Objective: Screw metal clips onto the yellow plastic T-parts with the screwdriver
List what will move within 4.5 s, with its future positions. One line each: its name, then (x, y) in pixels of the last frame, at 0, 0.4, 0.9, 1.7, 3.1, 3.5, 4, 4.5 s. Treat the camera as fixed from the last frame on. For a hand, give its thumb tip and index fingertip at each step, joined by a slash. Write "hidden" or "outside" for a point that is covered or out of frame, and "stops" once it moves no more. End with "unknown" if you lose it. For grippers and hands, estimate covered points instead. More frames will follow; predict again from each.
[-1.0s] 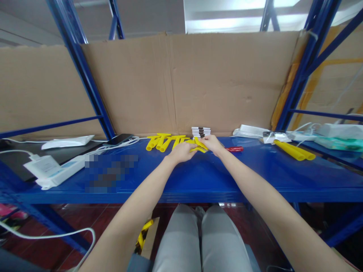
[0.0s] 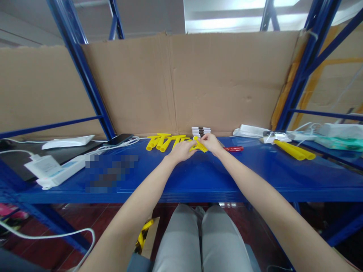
left hand: (196, 149)/(197, 144) (195, 149)/(198, 143) (193, 148)/(196, 143) (191, 149)/(195, 143) (193, 150)/(196, 146) (194, 152)/(197, 147) (196, 155)/(201, 150) (197, 155)/(201, 151)
right hand: (198, 139)/(202, 140) (195, 138)/(197, 141) (195, 140)/(197, 144) (193, 149)/(198, 152) (207, 145)/(206, 147) (207, 146)/(206, 146) (204, 141)/(202, 142) (201, 144)/(199, 146)

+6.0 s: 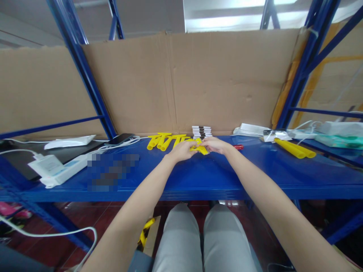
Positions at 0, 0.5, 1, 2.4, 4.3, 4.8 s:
yellow plastic T-part: (198, 148) (198, 148) (188, 145) (182, 152) stops
left hand: (196, 151)/(200, 148) (197, 152)/(199, 141) (193, 146)/(197, 138) (192, 144)/(190, 143) stops
right hand: (197, 146)/(199, 145) (198, 146)/(201, 145) (210, 135)/(208, 137) (218, 145)/(216, 143) (220, 141)/(220, 140) (222, 143)/(219, 144)

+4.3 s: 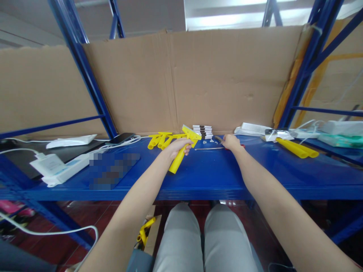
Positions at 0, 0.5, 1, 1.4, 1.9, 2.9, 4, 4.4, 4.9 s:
right hand: (221, 140)/(221, 140) (222, 143)/(220, 144) (217, 140)/(214, 140) (198, 141)/(201, 140) (197, 142)/(199, 143) stops

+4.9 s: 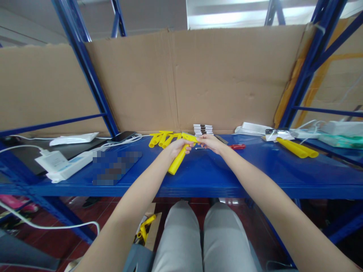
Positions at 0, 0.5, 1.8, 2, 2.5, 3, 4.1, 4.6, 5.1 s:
red-handled screwdriver: (232, 147) (232, 147) (220, 147) (221, 147) (224, 137) (218, 139) (218, 139) (217, 139) (220, 137)
left hand: (194, 144)/(194, 141) (194, 142)/(194, 141) (189, 140)/(188, 137) (188, 140)/(187, 137) (188, 141)/(186, 139) (187, 142)/(187, 140) (189, 141)/(188, 139) stops
right hand: (195, 140)/(197, 141) (194, 140)/(197, 141) (224, 148)/(223, 149) (226, 148)/(224, 148) (229, 140)/(226, 139) (225, 139)/(223, 140) (224, 140)/(222, 140) (223, 141)/(222, 141) (226, 139)/(223, 138)

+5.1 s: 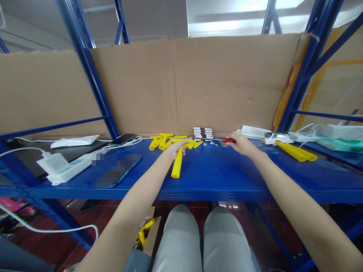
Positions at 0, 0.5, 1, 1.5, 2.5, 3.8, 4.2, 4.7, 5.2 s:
red-handled screwdriver: (220, 140) (217, 142) (215, 152) (224, 150) (224, 150) (224, 150) (213, 150) (219, 139) (216, 140)
left hand: (188, 141)/(188, 141) (187, 141)/(188, 141) (189, 142)/(189, 143) (194, 143)/(195, 144) (195, 143)/(196, 145) (186, 139)/(185, 138) (186, 139)/(185, 139) (185, 143)/(185, 143) (187, 144)/(186, 144)
right hand: (226, 142)/(223, 141) (224, 144)/(222, 143) (221, 155)/(219, 154) (195, 141)/(196, 142) (195, 143)/(197, 143) (216, 145)/(215, 144) (218, 150)/(216, 150) (226, 140)/(225, 139) (221, 140)/(222, 139)

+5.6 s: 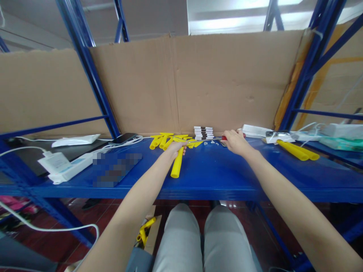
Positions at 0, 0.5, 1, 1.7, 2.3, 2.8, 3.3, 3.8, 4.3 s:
yellow plastic T-part: (179, 156) (179, 156) (179, 155) (175, 133) (171, 136) (169, 140) stops
red-handled screwdriver: (217, 138) (217, 138) (216, 138) (211, 138) stops
left hand: (188, 143)/(187, 143) (188, 142)/(188, 142) (187, 142)/(187, 142) (180, 133)/(179, 136) (179, 130)/(180, 126) stops
right hand: (222, 138)/(222, 138) (223, 138)/(222, 138) (221, 137)/(221, 138) (216, 142)/(217, 139) (215, 142)/(216, 140) (213, 143)/(214, 142) stops

